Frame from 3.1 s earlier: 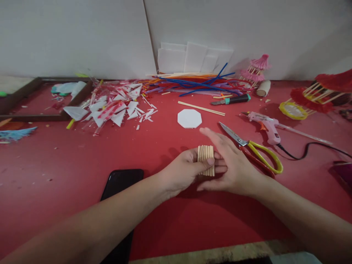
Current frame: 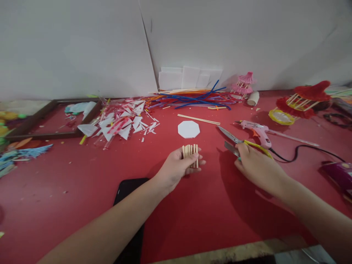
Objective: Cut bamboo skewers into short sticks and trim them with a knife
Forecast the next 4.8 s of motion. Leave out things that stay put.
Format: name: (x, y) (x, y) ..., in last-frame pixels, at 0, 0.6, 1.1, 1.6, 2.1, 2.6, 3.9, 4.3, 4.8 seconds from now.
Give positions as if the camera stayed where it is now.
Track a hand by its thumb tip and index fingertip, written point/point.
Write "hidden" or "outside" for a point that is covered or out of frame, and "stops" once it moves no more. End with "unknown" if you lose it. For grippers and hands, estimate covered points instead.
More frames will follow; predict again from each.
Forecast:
black and teal utility knife: (238, 155) (240, 171) (240, 169) (241, 158) (222, 165) (224, 156) (220, 176) (221, 176) (222, 156)
bunch of short bamboo sticks: (190, 155) (199, 163) (194, 159) stops
single short bamboo stick: hidden hidden hidden (187, 157) (202, 165) (198, 167) (205, 170) (202, 168) (184, 151)
left hand: (197, 155)/(198, 153) (194, 163)/(202, 163) (183, 161)/(186, 152) (194, 157)/(193, 159) (204, 165)/(202, 168) (197, 162)/(198, 172) (201, 174)/(205, 176) (202, 171)/(204, 174) (182, 146)/(184, 157)
right hand: (242, 158)/(238, 155) (217, 160)/(216, 154) (218, 160)/(217, 154) (231, 141)/(224, 138) (207, 171)/(213, 166) (226, 159)/(222, 155) (210, 184)/(218, 180) (209, 184)/(216, 181) (213, 157)/(217, 155)

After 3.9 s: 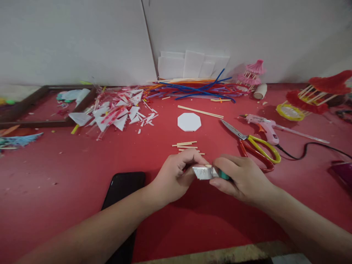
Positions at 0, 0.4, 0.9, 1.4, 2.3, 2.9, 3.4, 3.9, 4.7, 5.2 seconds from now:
black and teal utility knife: (223, 174) (224, 174) (225, 151) (235, 169) (235, 169) (238, 173) (230, 150) (213, 164) (220, 167) (245, 142)
pair of long bamboo skewers: (201, 111) (201, 111) (201, 111) (199, 111) (228, 106) stops
single short bamboo stick: (206, 166) (203, 164) (183, 144) (187, 146) (184, 140) (186, 142) (192, 146) (197, 152) (203, 161) (208, 173)
left hand: (201, 170)/(205, 173) (203, 168)/(204, 171) (181, 138)/(182, 151) (189, 157)/(181, 162) (185, 139)/(185, 146) (189, 143)/(185, 144) (195, 146)/(192, 152) (196, 155)/(198, 158) (199, 164)/(206, 165) (204, 169)/(208, 177)
right hand: (211, 182)/(219, 177) (209, 181)/(217, 178) (215, 152)/(219, 150) (211, 118)/(211, 118) unknown

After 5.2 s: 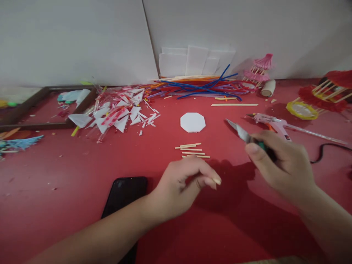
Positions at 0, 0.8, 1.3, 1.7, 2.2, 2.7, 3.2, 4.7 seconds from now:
black and teal utility knife: (260, 145) (230, 177) (233, 181) (244, 167) (231, 175) (231, 176) (251, 154) (227, 173)
single short bamboo stick: (216, 180) (212, 167) (213, 173) (202, 152) (211, 166) (212, 167) (206, 162) (205, 157)
left hand: (212, 175)/(217, 185) (207, 168)/(215, 176) (213, 171)/(214, 185) (204, 158)/(206, 163) (205, 173)/(216, 171) (203, 175)/(215, 171) (206, 164)/(208, 168) (208, 159)/(210, 165)
right hand: (241, 151)/(243, 152) (216, 184)/(222, 180) (217, 190)/(226, 186) (231, 167)/(233, 166) (215, 182)/(223, 179) (215, 184)/(223, 180) (236, 159)/(238, 161) (216, 186)/(213, 167)

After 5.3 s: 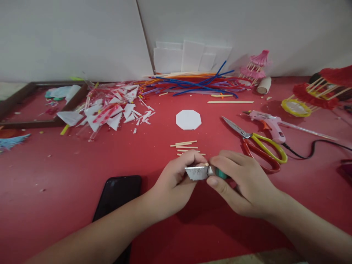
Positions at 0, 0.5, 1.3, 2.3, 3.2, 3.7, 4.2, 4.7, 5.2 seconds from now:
black and teal utility knife: (220, 172) (221, 172) (229, 174) (222, 174) (247, 147) (222, 174) stops
left hand: (210, 176)/(207, 174) (209, 174)/(207, 174) (199, 172)/(206, 180) (196, 168)/(206, 175) (201, 171)/(205, 185) (195, 169)/(205, 175) (199, 170)/(207, 176) (199, 168)/(208, 177) (194, 171)/(209, 175)
right hand: (208, 180)/(213, 177) (210, 180)/(214, 177) (212, 183)/(220, 180) (208, 179)/(216, 179) (236, 148)/(237, 155) (208, 180)/(213, 176) (208, 181)/(216, 181) (209, 180)/(215, 178) (208, 181)/(218, 183)

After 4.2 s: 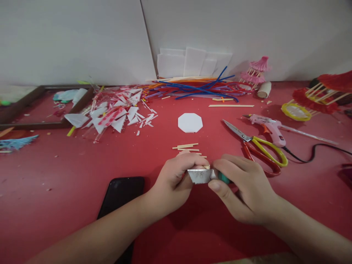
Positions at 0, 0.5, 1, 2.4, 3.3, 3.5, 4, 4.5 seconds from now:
black and teal utility knife: (223, 177) (224, 175) (222, 177) (227, 179) (244, 152) (222, 172) (222, 174) (222, 176)
single short bamboo stick: (206, 167) (205, 166) (206, 168) (205, 170) (194, 159) (202, 161) (203, 164) (205, 165)
left hand: (200, 171)/(209, 178) (201, 170)/(209, 179) (196, 173)/(210, 177) (196, 173)/(206, 179) (195, 165)/(200, 176) (202, 165)/(206, 172) (198, 169)/(207, 170) (198, 169)/(208, 170)
right hand: (210, 183)/(217, 182) (211, 182)/(217, 180) (210, 183)/(219, 185) (213, 184)/(218, 180) (236, 153)/(238, 160) (212, 177)/(214, 175) (209, 180)/(213, 175) (209, 181)/(213, 176)

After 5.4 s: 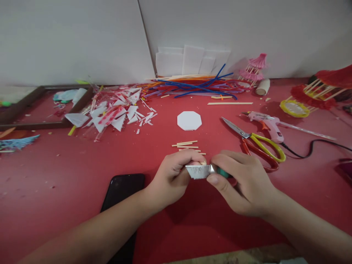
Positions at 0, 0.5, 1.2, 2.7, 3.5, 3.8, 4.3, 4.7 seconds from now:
black and teal utility knife: (221, 172) (236, 157) (221, 170) (222, 172) (237, 152) (220, 169) (220, 172) (219, 173)
single short bamboo stick: (203, 164) (201, 161) (202, 161) (199, 164) (197, 159) (201, 160) (202, 164) (203, 165)
left hand: (197, 168)/(203, 174) (200, 161)/(206, 170) (194, 165)/(205, 165) (198, 168)/(201, 170) (199, 162)/(198, 163) (202, 165)/(205, 164) (202, 164)/(205, 171) (202, 162)/(205, 173)
right hand: (207, 179)/(218, 180) (226, 158)/(227, 160) (209, 176)/(213, 172) (207, 177)/(216, 176) (227, 157)/(228, 160) (208, 175)/(212, 172) (206, 178)/(216, 178) (205, 180)/(215, 179)

